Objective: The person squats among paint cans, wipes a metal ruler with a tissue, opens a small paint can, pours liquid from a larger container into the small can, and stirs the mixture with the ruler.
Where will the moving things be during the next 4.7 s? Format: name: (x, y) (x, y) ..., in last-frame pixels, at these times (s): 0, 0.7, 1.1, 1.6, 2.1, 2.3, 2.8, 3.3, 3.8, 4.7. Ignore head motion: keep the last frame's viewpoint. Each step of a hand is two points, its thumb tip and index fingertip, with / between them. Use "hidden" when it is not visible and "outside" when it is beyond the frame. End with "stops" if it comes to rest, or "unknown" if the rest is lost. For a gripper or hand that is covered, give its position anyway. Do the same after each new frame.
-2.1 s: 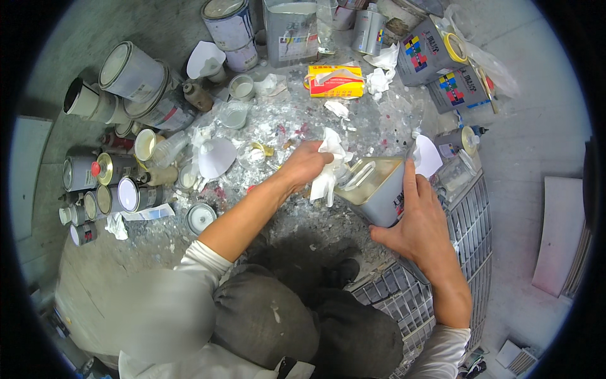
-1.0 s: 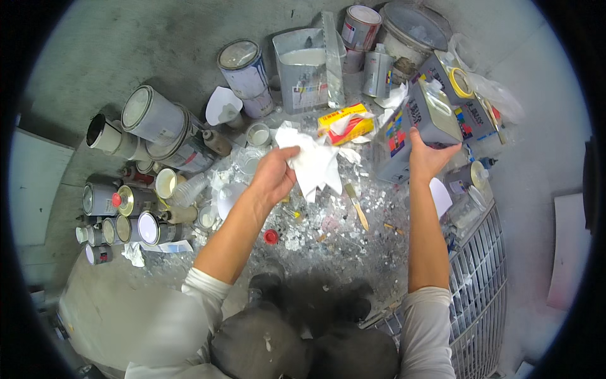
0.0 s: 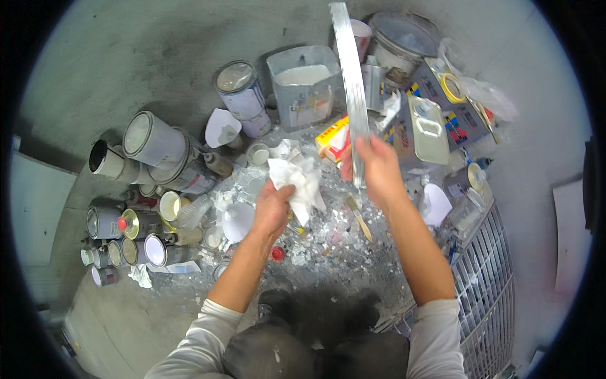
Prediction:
white tissue: (298, 186) (380, 185) (383, 174) (312, 91) (369, 233) (374, 230) (309, 122) (377, 224) (360, 187) (352, 208)
long metal ruler: (352, 93) (383, 179) (390, 186) (382, 190) (358, 171) (353, 172) (340, 196) (349, 179) (347, 181) (343, 198)
left hand: (293, 186)/(294, 173) (354, 212)/(375, 203) (360, 205)/(385, 191) (311, 116)/(320, 93) (364, 224)/(369, 210) (373, 217)/(371, 210) (296, 105)/(299, 106) (371, 220)/(374, 218) (359, 173)/(354, 166) (350, 197)/(352, 195)
right hand: (355, 139)/(347, 147) (386, 250)/(384, 259) (393, 264)/(390, 276) (391, 269)/(389, 280) (365, 251)/(359, 256) (366, 253)/(360, 260) (375, 279)/(372, 286) (370, 249)/(384, 230) (370, 260)/(393, 235) (369, 272)/(382, 256)

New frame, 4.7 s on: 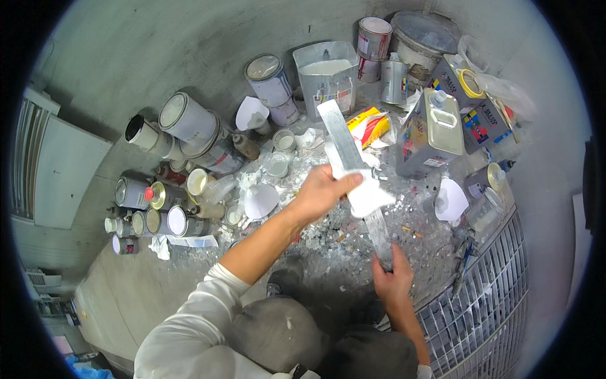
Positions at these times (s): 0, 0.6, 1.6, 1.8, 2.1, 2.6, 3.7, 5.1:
white tissue: (362, 188) (317, 148) (325, 164) (314, 164) (327, 192) (363, 199) (373, 241) (372, 151)
long metal ruler: (358, 182) (353, 214) (361, 220) (388, 220) (406, 244) (429, 210) (419, 217) (438, 254)
left hand: (360, 176)/(363, 176) (321, 153)/(322, 152) (329, 166)/(328, 167) (323, 167)/(325, 170) (332, 185)/(332, 187) (372, 204)/(375, 197) (357, 242)/(370, 237) (264, 302)/(297, 303)
right hand: (377, 259)/(391, 243) (390, 289)/(400, 270) (404, 297)/(388, 292) (463, 286)/(446, 263) (449, 257)/(439, 246) (400, 227)/(410, 212) (394, 236)/(424, 200) (472, 233)/(456, 230)

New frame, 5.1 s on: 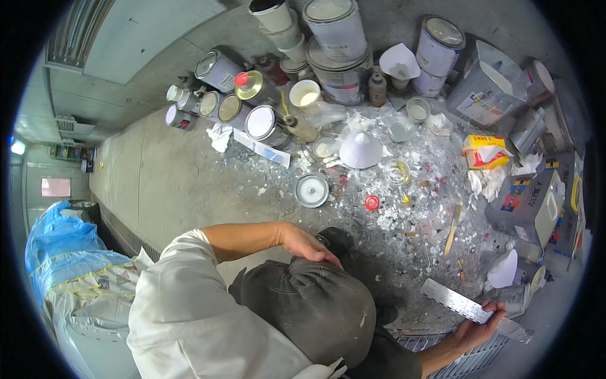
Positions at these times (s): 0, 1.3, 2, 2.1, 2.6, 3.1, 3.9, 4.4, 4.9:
long metal ruler: (473, 311) (470, 292) (489, 280) (489, 279) (478, 275) (471, 270) (464, 265) (458, 264) (453, 252)
small white paint can with barcode: (236, 113) (236, 113) (236, 113) (236, 113) (236, 113) (236, 113) (236, 113) (240, 115) (210, 133)
round metal paint can lid: (229, 108) (229, 108) (229, 108) (229, 108) (229, 108) (229, 108) (229, 108) (233, 107) (204, 141)
left hand: (321, 263)/(342, 275) (298, 341)/(360, 292) (324, 310)/(361, 280) (324, 310)/(361, 280) (324, 309)/(363, 279) (322, 310)/(362, 279) (274, 132)/(254, 114) (246, 108)/(216, 111) (201, 157)/(199, 121)
right hand: (504, 315)/(499, 303) (479, 277)/(469, 278) (475, 275)/(471, 272) (474, 275)/(470, 273) (465, 274)/(460, 273) (456, 274)/(453, 273) (449, 278)/(447, 274) (444, 281)/(443, 278) (440, 271)/(439, 268)

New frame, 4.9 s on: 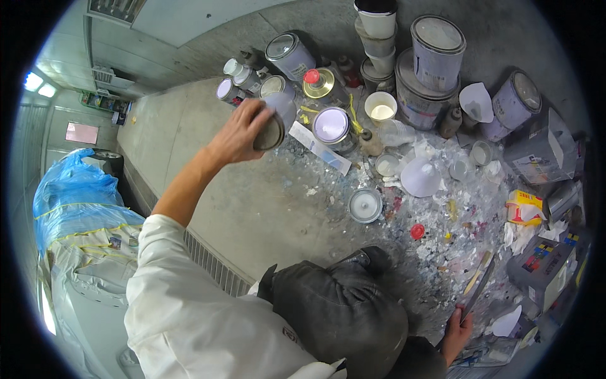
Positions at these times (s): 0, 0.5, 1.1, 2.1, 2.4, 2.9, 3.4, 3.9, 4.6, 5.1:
long metal ruler: (473, 296) (470, 301) (469, 306) (469, 300) (465, 308) (440, 336) (439, 340) (441, 332) (447, 299) (438, 309)
small white paint can with barcode: (275, 123) (289, 152) (281, 187) (276, 192) (283, 190) (440, 250) (486, 247) (481, 247) (478, 245) (477, 244)
round metal paint can lid: (267, 131) (256, 150) (260, 186) (262, 168) (270, 165) (454, 235) (510, 229) (494, 247) (484, 247) (484, 246)
left hand: (259, 146)/(266, 108) (270, 155)/(255, 138) (263, 161)/(265, 192) (253, 185)/(280, 158) (260, 182)/(289, 156) (415, 240)/(452, 209) (495, 230)/(503, 214) (470, 246)/(500, 224) (455, 251)/(494, 230) (458, 249)/(493, 230)
right hand: (458, 310)/(457, 307) (453, 313)/(453, 308) (453, 315)/(453, 308) (452, 311)/(451, 306) (452, 316)/(450, 310) (442, 328)/(439, 328) (431, 344)/(426, 345) (436, 335)/(432, 332) (446, 300)/(438, 302) (446, 294)/(436, 301)

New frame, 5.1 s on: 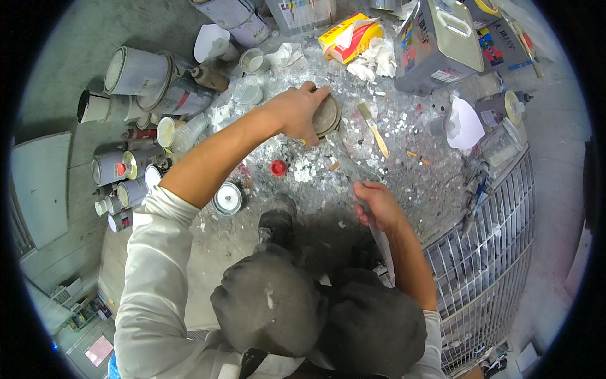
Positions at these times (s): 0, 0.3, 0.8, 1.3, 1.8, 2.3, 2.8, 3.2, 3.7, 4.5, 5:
long metal ruler: (365, 201) (380, 206) (459, 196) (431, 122) (352, 92) (361, 96) (360, 101) (376, 100) (404, 109) (414, 89) (390, 99)
round metal paint can lid: (321, 113) (308, 87) (194, 148) (200, 151) (211, 151) stops
clear plastic mixing cup: (279, 127) (279, 127) (279, 127) (279, 127) (279, 127) (277, 131) (260, 135) (254, 135) (267, 124) (285, 115) (281, 109)
left hand: (310, 143)/(327, 89) (301, 110)/(316, 75) (163, 141)/(205, 127) (183, 148)/(204, 140) (203, 165)/(201, 164) (291, 148)/(270, 130) (279, 141)/(259, 125) (273, 145)/(252, 123) (282, 138)/(271, 107) (298, 133)/(295, 98) (293, 130)/(290, 93)
right hand: (354, 183)/(354, 198) (374, 193)/(373, 204) (494, 192)/(471, 177) (449, 123)/(449, 105) (328, 105)/(327, 98) (333, 106)/(333, 101) (335, 109)/(335, 100) (346, 103)/(347, 96) (418, 100)/(413, 93) (437, 81)/(430, 75) (418, 102)/(422, 83)

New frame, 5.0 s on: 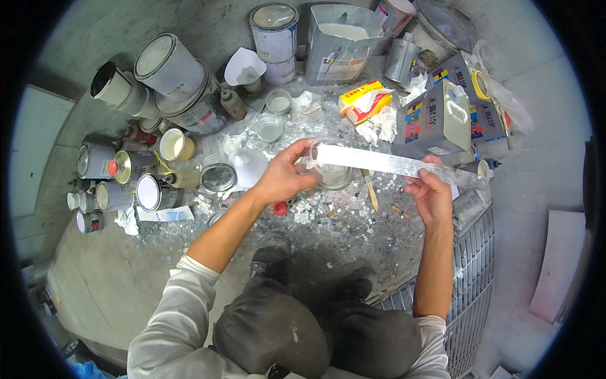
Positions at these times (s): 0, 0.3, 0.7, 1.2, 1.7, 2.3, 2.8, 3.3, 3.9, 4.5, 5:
long metal ruler: (400, 166) (420, 170) (417, 164) (379, 163) (400, 172) (418, 164) (435, 221) (414, 222) (415, 225) (417, 232) (412, 239)
small white paint can with barcode: (332, 169) (332, 169) (332, 169) (332, 169) (332, 169) (332, 169) (332, 169) (332, 169) (332, 161) (342, 169) (360, 195)
clear plastic mixing cup: (326, 161) (322, 162) (304, 164) (298, 166) (299, 163) (321, 167) (360, 213) (358, 207) stops
left hand: (318, 178)/(319, 144) (315, 181)/(315, 145) (302, 181)/(301, 149) (298, 182)/(292, 151) (297, 181)/(293, 152) (315, 185)/(313, 154) (348, 225)/(350, 198) (336, 218)/(335, 198) (314, 174)/(304, 173) (312, 168)/(296, 154) (341, 193)/(319, 161)
right hand: (422, 172)/(425, 157) (439, 175)/(440, 161) (425, 166)/(428, 152) (356, 165)/(354, 156) (415, 167)/(409, 161) (436, 163)/(431, 153) (432, 221)/(438, 207) (400, 222)/(401, 210) (405, 222)/(406, 211) (402, 226)/(401, 214) (395, 231)/(395, 220)

